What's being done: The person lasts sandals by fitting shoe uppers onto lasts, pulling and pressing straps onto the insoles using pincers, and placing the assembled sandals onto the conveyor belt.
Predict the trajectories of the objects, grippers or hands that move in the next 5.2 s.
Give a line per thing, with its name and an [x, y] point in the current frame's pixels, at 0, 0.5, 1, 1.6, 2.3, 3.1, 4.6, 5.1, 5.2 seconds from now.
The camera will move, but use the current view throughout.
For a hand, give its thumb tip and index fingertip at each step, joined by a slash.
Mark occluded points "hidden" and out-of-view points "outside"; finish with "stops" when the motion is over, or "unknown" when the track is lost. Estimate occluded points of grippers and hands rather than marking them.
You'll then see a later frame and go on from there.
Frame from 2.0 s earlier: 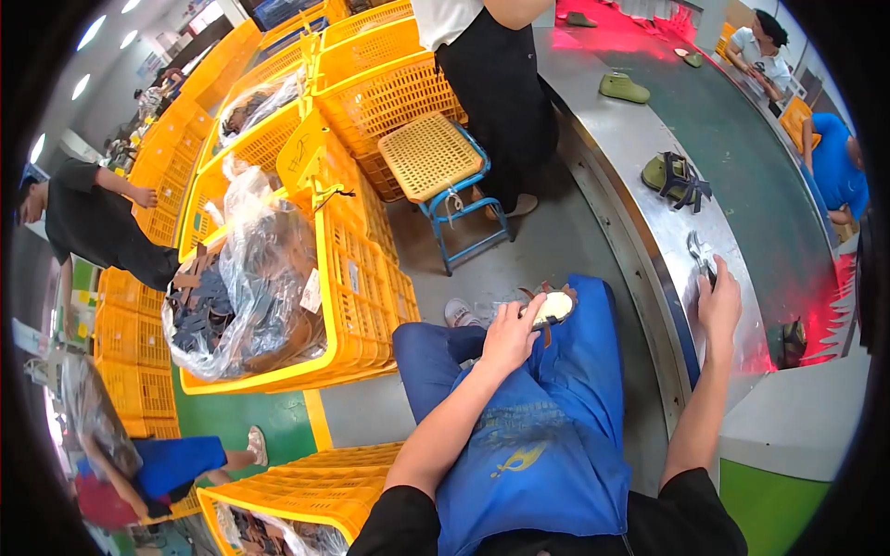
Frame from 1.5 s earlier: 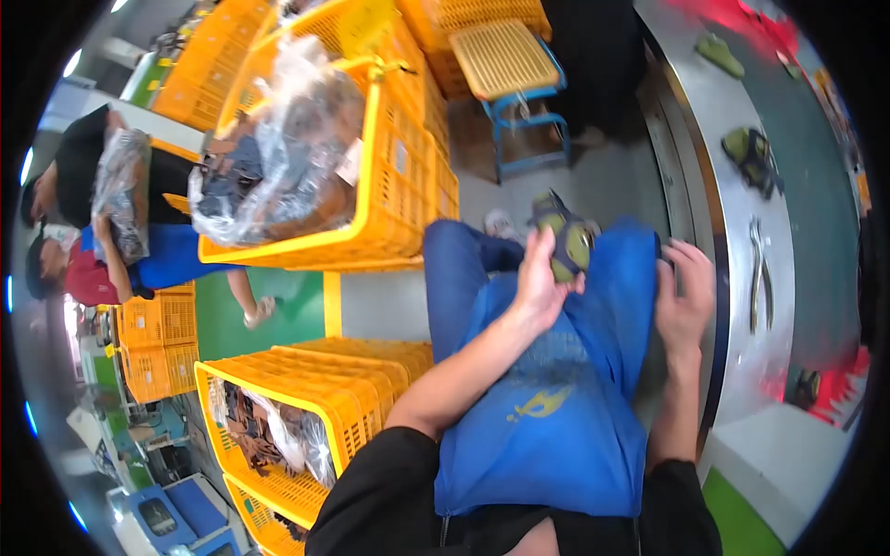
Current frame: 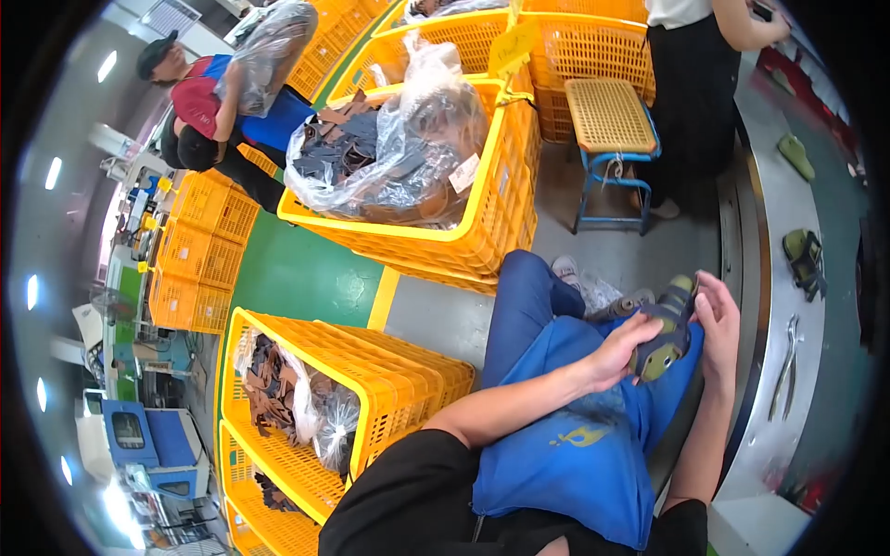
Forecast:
navy sandal on green last: [665, 331] [691, 308] [841, 335] [826, 374] stops
navy sandal on green last: [804, 261] [804, 261] [804, 261] [805, 260] [636, 347] [597, 382] [600, 346] [617, 363] [615, 370]
left hand: [656, 319]/[672, 317] [643, 310]/[657, 317] [590, 309]/[592, 309] [591, 313]/[591, 312] [604, 301]/[622, 308] [595, 341]/[615, 349] [584, 303]/[605, 308] [598, 342]/[576, 302] [599, 403]/[614, 345]
right hand: [698, 296]/[697, 272] [727, 284]/[725, 268] [849, 356]/[847, 362] [819, 269]/[819, 283] [654, 317]/[655, 301] [602, 418]/[610, 396] [605, 383]/[626, 357] [616, 390]/[640, 353] [616, 393]/[640, 355]

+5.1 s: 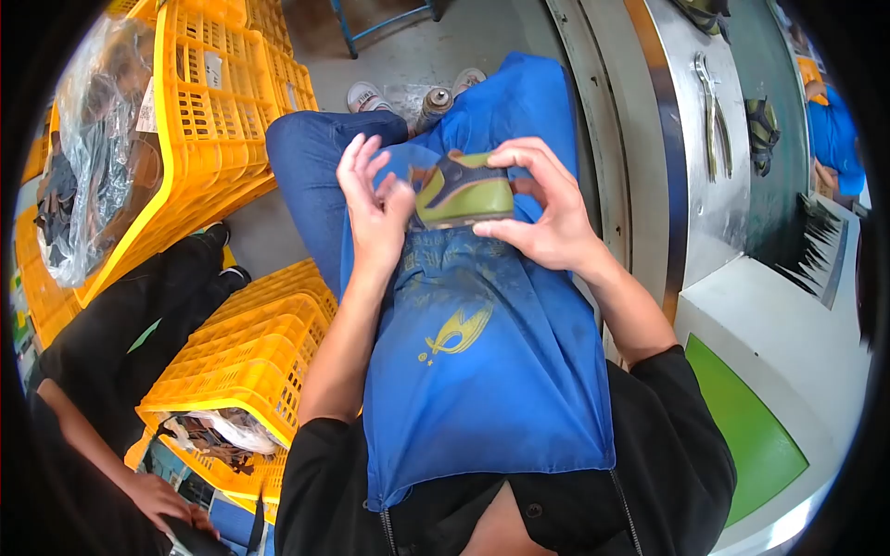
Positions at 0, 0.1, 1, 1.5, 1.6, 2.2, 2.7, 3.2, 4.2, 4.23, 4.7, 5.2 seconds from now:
metal lasting pincers: [711, 114] [711, 114] [711, 114] [711, 114] [711, 114] [711, 114] [705, 99] [519, 128] [479, 105] [480, 106] [487, 105] [453, 90]
navy sandal on green last: [459, 190] [463, 199] [443, 106] [441, 107] [441, 106] [443, 114] [444, 112] [441, 109] [435, 104] stops
left hand: [414, 175]/[357, 140] [468, 253]/[443, 164] [451, 118]/[425, 92] [446, 111]/[421, 95] [445, 111]/[420, 93] [447, 111]/[436, 87] [445, 114]/[420, 109] [442, 110]/[425, 91] [442, 108]/[411, 84] [442, 108]/[411, 84] [439, 108]/[431, 80] [435, 112]/[401, 84]
right hand: [480, 228]/[486, 162] [483, 231]/[487, 164] [455, 81]/[449, 68] [452, 71]/[447, 64] [453, 68]/[447, 64] [523, 63]/[527, 56] [712, 99]/[716, 104] [502, 128]/[502, 124] [489, 119]/[488, 100] [490, 120]/[491, 103] [503, 124]/[507, 111] [457, 111]/[438, 64]

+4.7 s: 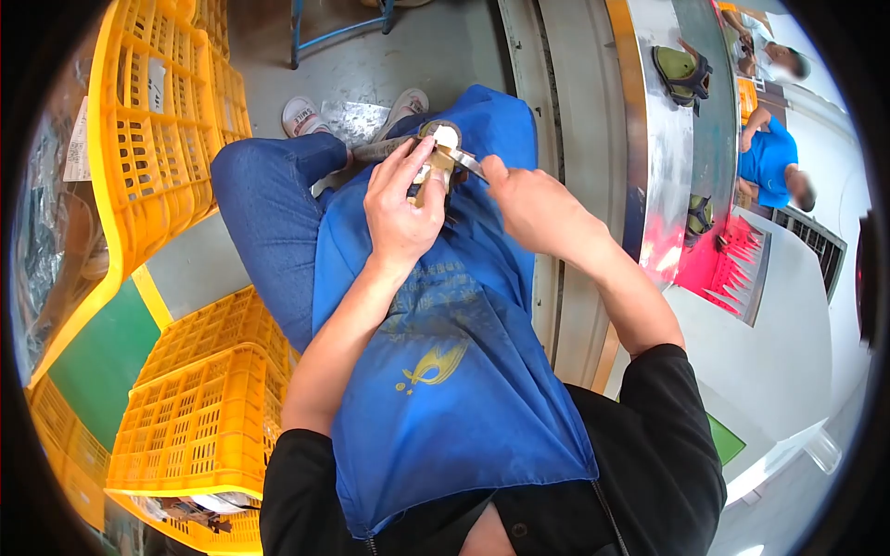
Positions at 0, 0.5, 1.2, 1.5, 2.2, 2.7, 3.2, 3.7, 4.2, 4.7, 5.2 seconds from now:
metal lasting pincers: [473, 165] [448, 151] [507, 179] [491, 172] [475, 159] [496, 144] [593, 119] [670, 189] stops
navy sandal on green last: [435, 164] [428, 167] [456, 142] [457, 141] [457, 145] [463, 147] [460, 140] [474, 129] [497, 169] [475, 173] [517, 202]
left hand: [434, 173]/[431, 141] [427, 174]/[396, 140] [439, 148]/[418, 129] [434, 145]/[412, 127] [437, 168]/[422, 132] [440, 172]/[448, 137] [447, 171]/[429, 129] [474, 167]/[506, 102] [478, 151]/[526, 159] [451, 158]/[484, 155] [512, 193]/[538, 183]
right hand: [497, 195]/[503, 183] [459, 183]/[449, 130] [502, 190]/[492, 185] [483, 178]/[469, 179] [479, 182]/[489, 179] [510, 184]/[509, 157] [601, 143]/[611, 116] [676, 195]/[691, 188] [566, 246]/[586, 237] [529, 243]/[549, 242] [592, 162]/[575, 124]

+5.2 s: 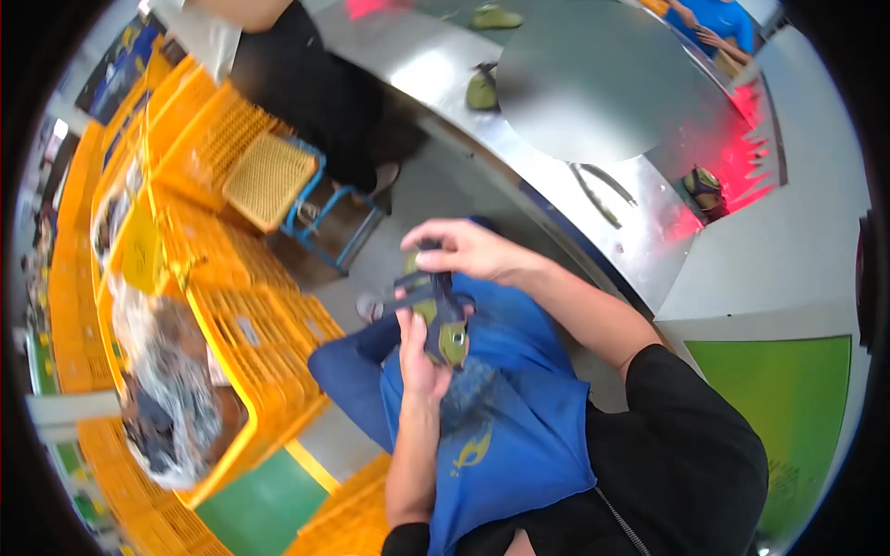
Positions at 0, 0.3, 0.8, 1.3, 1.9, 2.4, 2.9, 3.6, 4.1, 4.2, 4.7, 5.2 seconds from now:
navy sandal on green last: [437, 306] [443, 194] [562, 139] [623, 116] stops
navy sandal on green last: [484, 88] [484, 88] [484, 88] [504, 90] [447, 322] [442, 394] [436, 397] [410, 383] [408, 362] [408, 363] [414, 354] [426, 351]
left hand: [397, 312]/[427, 290] [375, 309]/[400, 272] [397, 327]/[403, 318] [397, 334]/[401, 327] [384, 335]/[394, 314] [393, 369]/[416, 344] [405, 375]/[419, 362] [363, 362]/[377, 352] [355, 356]/[374, 341] [355, 356]/[375, 340] [369, 353]/[388, 334] [446, 368]/[408, 333]
right hand: [419, 261]/[404, 247] [440, 148]/[437, 138] [637, 92]/[651, 89] [519, 70]/[534, 82] [422, 302]/[413, 288] [451, 373]/[445, 360] [458, 400]/[444, 394] [455, 405]/[445, 399] [429, 381]/[414, 357] [432, 392]/[415, 356] [427, 377]/[417, 349] [438, 361]/[429, 325]

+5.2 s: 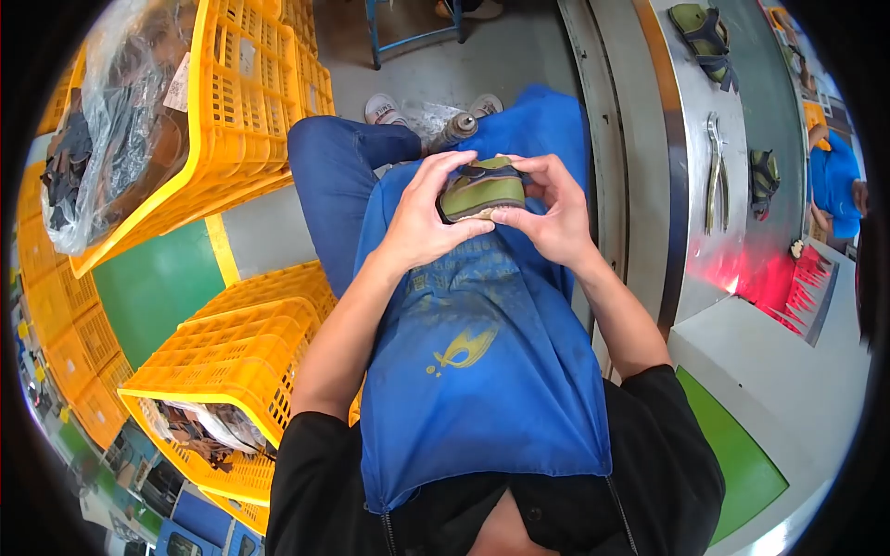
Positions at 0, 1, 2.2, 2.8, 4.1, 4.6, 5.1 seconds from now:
metal lasting pincers: [716, 170] [716, 170] [716, 153] [691, 146] [503, 137] [520, 127] [526, 104]
navy sandal on green last: [481, 190] [457, 147] [468, 140] [473, 137] [469, 126] [470, 121] [469, 131]
left hand: [486, 226]/[473, 157] [460, 150]/[443, 129] [473, 134]/[462, 114] [482, 134]/[462, 107] [473, 130]/[448, 107] [472, 133]/[471, 110] [460, 135]/[436, 101]
right hand: [492, 213]/[512, 166] [468, 115]/[468, 105] [730, 153]/[751, 152] [713, 127]/[691, 113] [516, 150]/[518, 132] [534, 148]/[537, 131] [509, 124]/[516, 98]

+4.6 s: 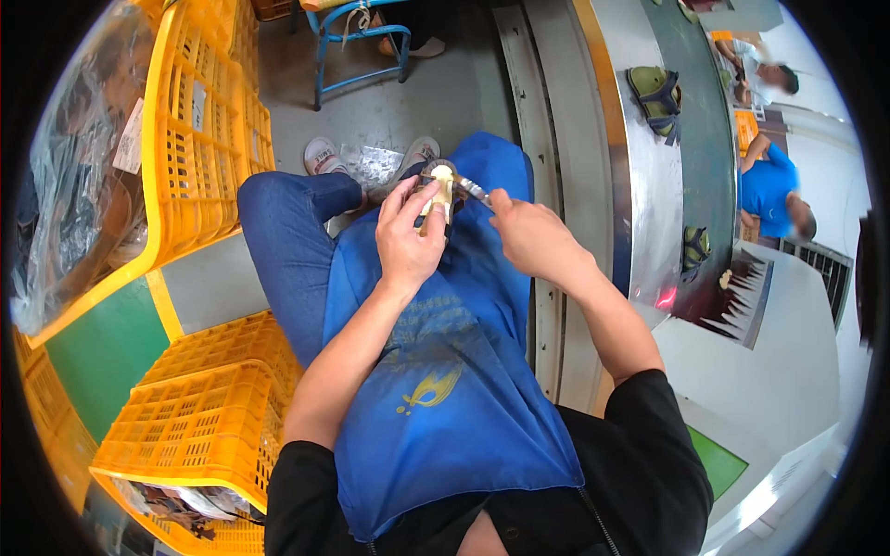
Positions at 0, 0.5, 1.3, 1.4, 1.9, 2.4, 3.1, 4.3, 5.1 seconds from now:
metal lasting pincers: [476, 192] [484, 172] [501, 207] [497, 207] [476, 206] [475, 200] [455, 191] [694, 225] [684, 246]
navy sandal on green last: [435, 195] [434, 205] [451, 181] [449, 181] [451, 179] [449, 181] [459, 182] [472, 166] [527, 222]
left hand: [437, 207]/[436, 184] [424, 208]/[402, 173] [426, 184]/[414, 172] [425, 184]/[411, 171] [425, 184]/[406, 174] [425, 181]/[407, 167] [440, 205]/[427, 166] [461, 193]/[451, 145] [490, 214]/[528, 214]
right hand: [496, 221]/[498, 205] [474, 200]/[481, 173] [493, 209]/[482, 201] [488, 211]/[478, 201] [469, 213]/[460, 209] [465, 199]/[458, 206] [475, 215]/[489, 204] [671, 222]/[688, 214] [575, 192]/[563, 161]

